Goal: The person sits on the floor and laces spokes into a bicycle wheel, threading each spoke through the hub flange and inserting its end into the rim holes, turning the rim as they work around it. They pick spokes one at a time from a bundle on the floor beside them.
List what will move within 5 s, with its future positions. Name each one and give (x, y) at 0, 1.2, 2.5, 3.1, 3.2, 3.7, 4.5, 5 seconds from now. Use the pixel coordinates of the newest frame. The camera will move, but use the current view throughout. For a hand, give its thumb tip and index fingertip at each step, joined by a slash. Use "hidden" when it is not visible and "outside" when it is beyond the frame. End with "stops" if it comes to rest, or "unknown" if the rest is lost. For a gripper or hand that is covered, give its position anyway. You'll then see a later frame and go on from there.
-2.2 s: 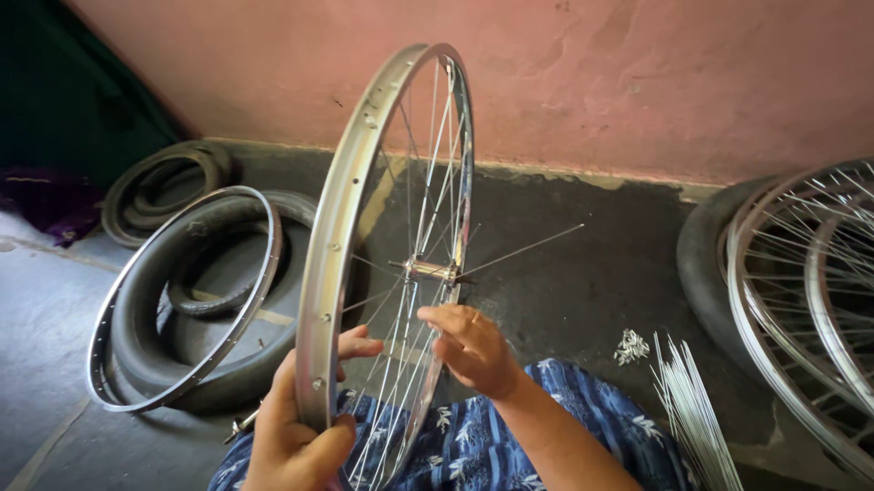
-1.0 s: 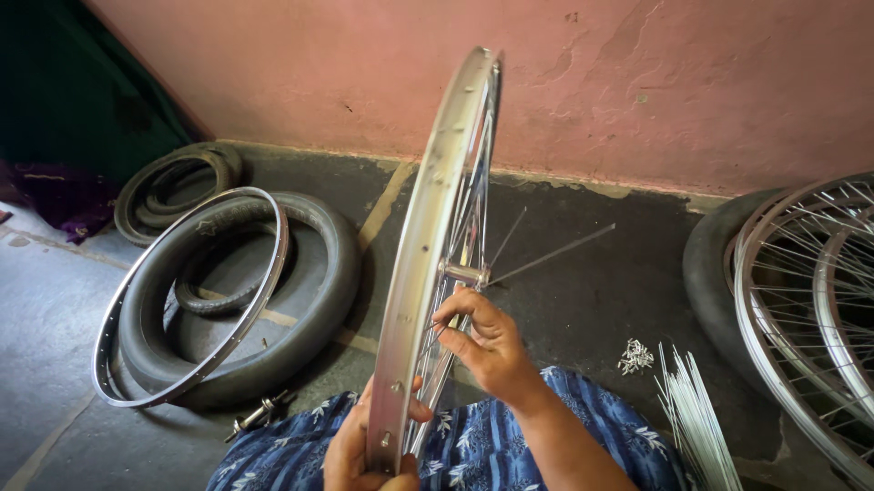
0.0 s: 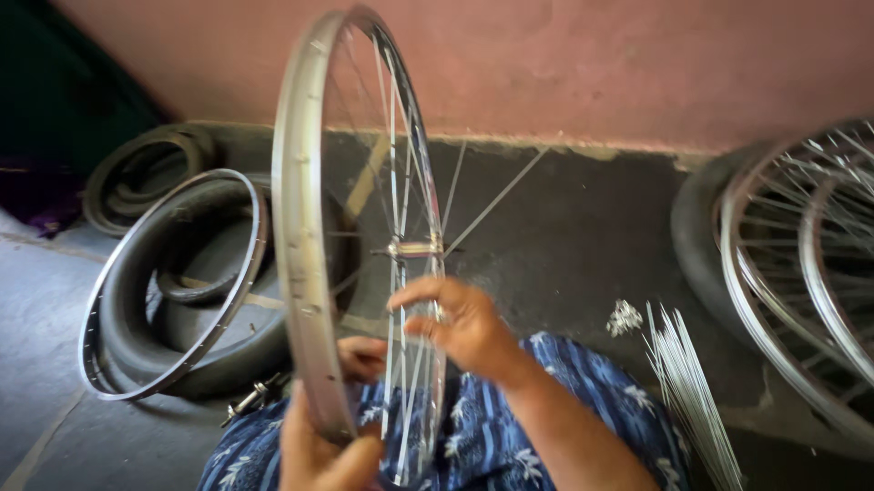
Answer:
silver spoked bicycle wheel: (380, 248) (373, 244) (379, 245) (382, 244) (382, 243) (400, 229) (387, 247) (452, 245)
small silver spoke nipple: hidden hidden hidden hidden hidden (491, 339) (507, 325) (559, 345)
left hand: (367, 436)/(360, 361) (330, 430)/(335, 351) (366, 421)/(374, 341) (367, 420)/(371, 343) (370, 416)/(374, 337) (489, 355)/(463, 307) (508, 347)/(513, 343) (516, 340)/(523, 339)
right hand: (412, 320)/(407, 300) (613, 299)/(613, 300) (616, 306)/(623, 305) (618, 304)/(622, 305) (605, 296)/(618, 293) (503, 335)/(509, 325) (511, 331)/(518, 322) (561, 353)/(570, 342)

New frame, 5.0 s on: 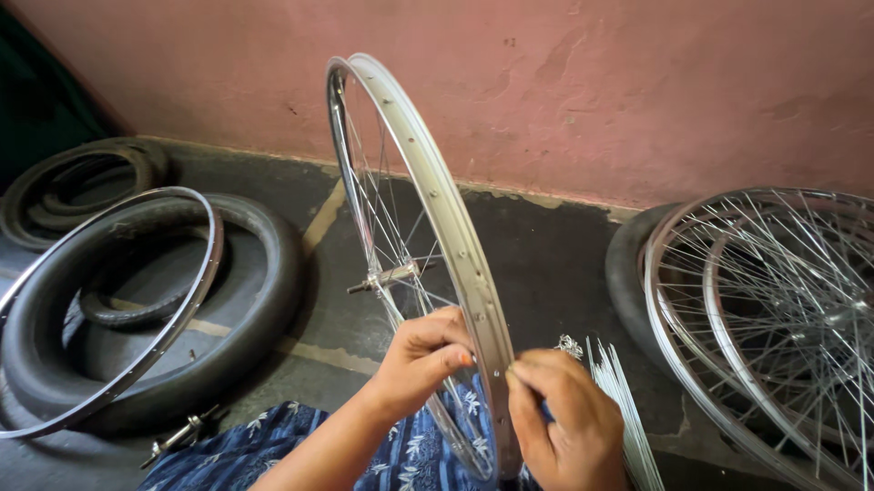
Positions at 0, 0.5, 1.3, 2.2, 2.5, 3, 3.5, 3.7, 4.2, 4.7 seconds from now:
silver spoked bicycle wheel: (417, 270) (435, 271) (429, 270) (423, 271) (422, 270) (418, 272) (409, 274) (407, 273) (406, 279) (402, 278)
small silver spoke nipple: (512, 364) (529, 391) (524, 384) hidden hidden hidden hidden hidden hidden hidden
left hand: (473, 361)/(479, 361) (499, 390)/(505, 386) (497, 387)/(501, 384) (497, 387)/(502, 384) (499, 385)/(503, 382) (492, 385)/(496, 375) (480, 380)/(494, 379) (473, 380)/(484, 373) (474, 379)/(483, 388) (470, 386)/(482, 391)
right hand: (513, 372)/(522, 361) (538, 397)/(542, 379) (530, 407)/(529, 385) (511, 396)/(517, 384) (512, 396)/(517, 382) (520, 422)/(509, 393) (498, 411)/(492, 388) (490, 397)/(493, 386) (506, 416)/(518, 397) (500, 416)/(507, 393)

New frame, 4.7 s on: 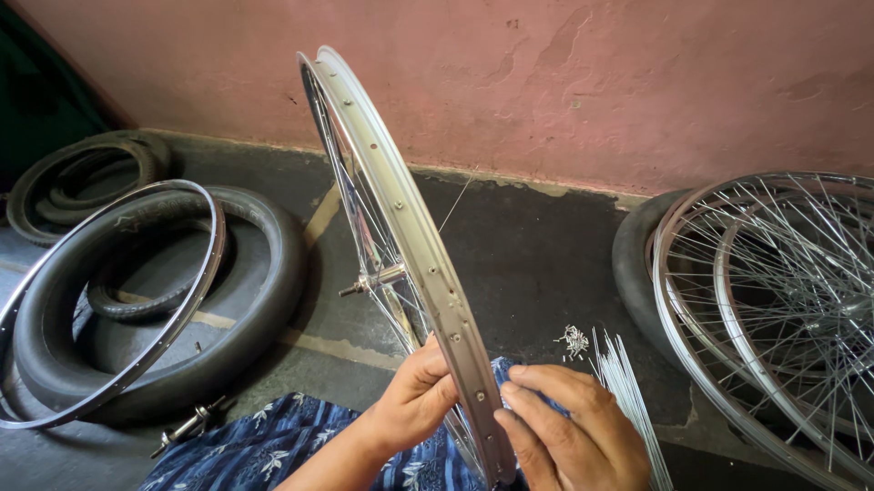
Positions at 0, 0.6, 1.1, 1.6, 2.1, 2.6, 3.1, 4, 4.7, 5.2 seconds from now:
silver spoked bicycle wheel: (402, 270) (400, 272) (399, 270) (397, 271) (387, 268) (302, 263) (326, 256) (381, 269) (380, 269) (373, 266)
left hand: (471, 379)/(483, 384) (469, 382)/(482, 386) (467, 380)/(480, 384) (461, 385)/(475, 382) (432, 368)/(449, 335) (270, 402)/(202, 299) (180, 418)/(172, 301) (298, 446)/(276, 321) (288, 450)/(270, 320) (286, 436)/(256, 309)
right hand: (501, 410)/(508, 388) (490, 412)/(494, 393) (500, 413)/(509, 389) (483, 449)/(509, 403) (477, 461)/(507, 439) (398, 433)/(418, 412) (456, 268)/(483, 245) (394, 316)/(372, 302) (381, 329)/(352, 316) (380, 329)/(351, 310)

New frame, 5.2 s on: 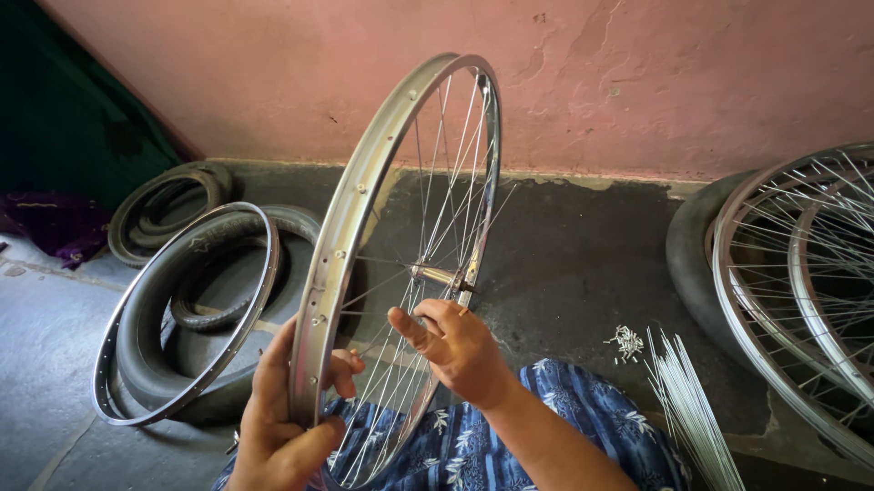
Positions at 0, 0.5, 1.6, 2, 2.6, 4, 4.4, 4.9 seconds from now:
silver spoked bicycle wheel: (410, 273) (438, 273) (442, 280) (402, 285) (345, 280) (394, 276) (401, 298) (407, 304)
left hand: (335, 434)/(305, 316) (362, 458)/(351, 345) (390, 447)/(371, 374) (369, 408)/(320, 328) (272, 419)/(286, 341) (435, 435)/(427, 383) (475, 460)/(452, 418) (455, 388)/(466, 382)
right hand: (421, 333)/(389, 315) (448, 294)/(449, 272) (449, 250)/(444, 256) (391, 301)/(382, 299) (572, 271)/(570, 260) (475, 457)/(477, 456) outside outside

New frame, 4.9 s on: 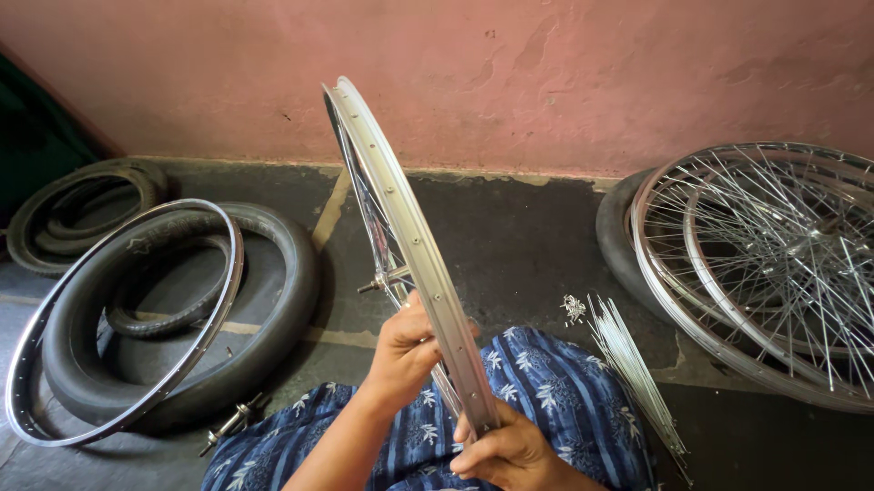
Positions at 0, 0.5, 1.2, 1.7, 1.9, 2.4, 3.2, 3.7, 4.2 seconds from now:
silver spoked bicycle wheel: (407, 273) (407, 274) (417, 271) (429, 265) (429, 264) (436, 259) (424, 264) stops
small silver spoke nipple: hidden hidden (485, 347) (498, 343) (500, 345) (510, 344) hidden hidden hidden
left hand: (460, 338)/(469, 332) (457, 355)/(464, 356) (474, 342)/(479, 343) (489, 342)/(498, 334) (491, 343)/(500, 337) (494, 340)/(502, 333) (473, 359)/(482, 341) (469, 348)/(480, 344) (472, 348)/(483, 358)
right hand: (462, 478)/(459, 468) outside (493, 353)/(495, 340) (502, 355)/(498, 343) (505, 359)/(505, 352) (515, 360)/(510, 351) (493, 387)/(488, 364) (477, 374)/(480, 358) (486, 388)/(535, 340)

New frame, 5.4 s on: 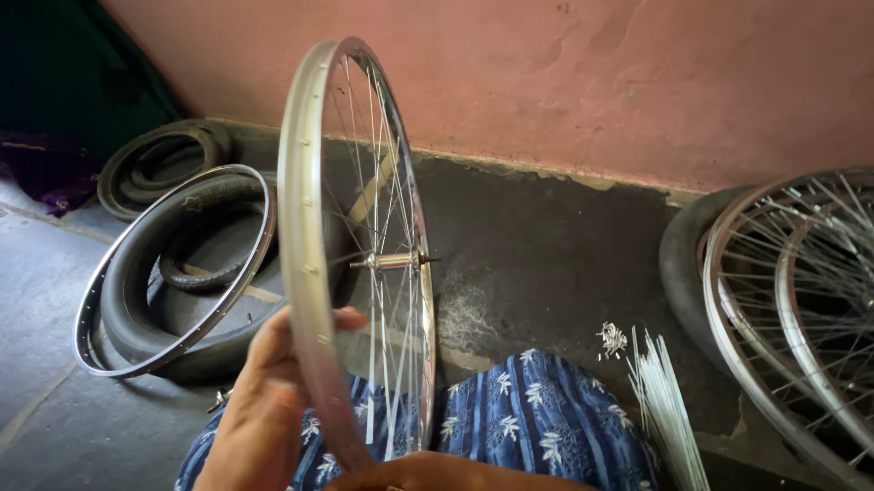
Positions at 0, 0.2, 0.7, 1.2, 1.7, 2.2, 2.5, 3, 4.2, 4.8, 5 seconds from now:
silver spoked bicycle wheel: (371, 259) (359, 254) (377, 253) (385, 259) (411, 260) (417, 263) (389, 265) (370, 262) (363, 246) (324, 233) (334, 235)
left hand: (282, 383)/(322, 305) (301, 377)/(286, 295) (246, 390)/(250, 310) (280, 400)/(284, 313) (336, 405)/(347, 335) (324, 416)/(346, 353) (305, 408)/(313, 351) (319, 433)/(288, 379) (239, 410)/(258, 358) (168, 368)/(198, 348) (206, 392)/(221, 333)
right hand: outside (378, 464)/(366, 460) (428, 293)/(420, 252) (410, 319)/(398, 314) (435, 300)/(418, 268) (428, 268)/(442, 285) (394, 266)/(386, 260) (363, 276)/(361, 278) (582, 310)/(582, 304) (603, 308)/(606, 309) (582, 283)/(582, 279)

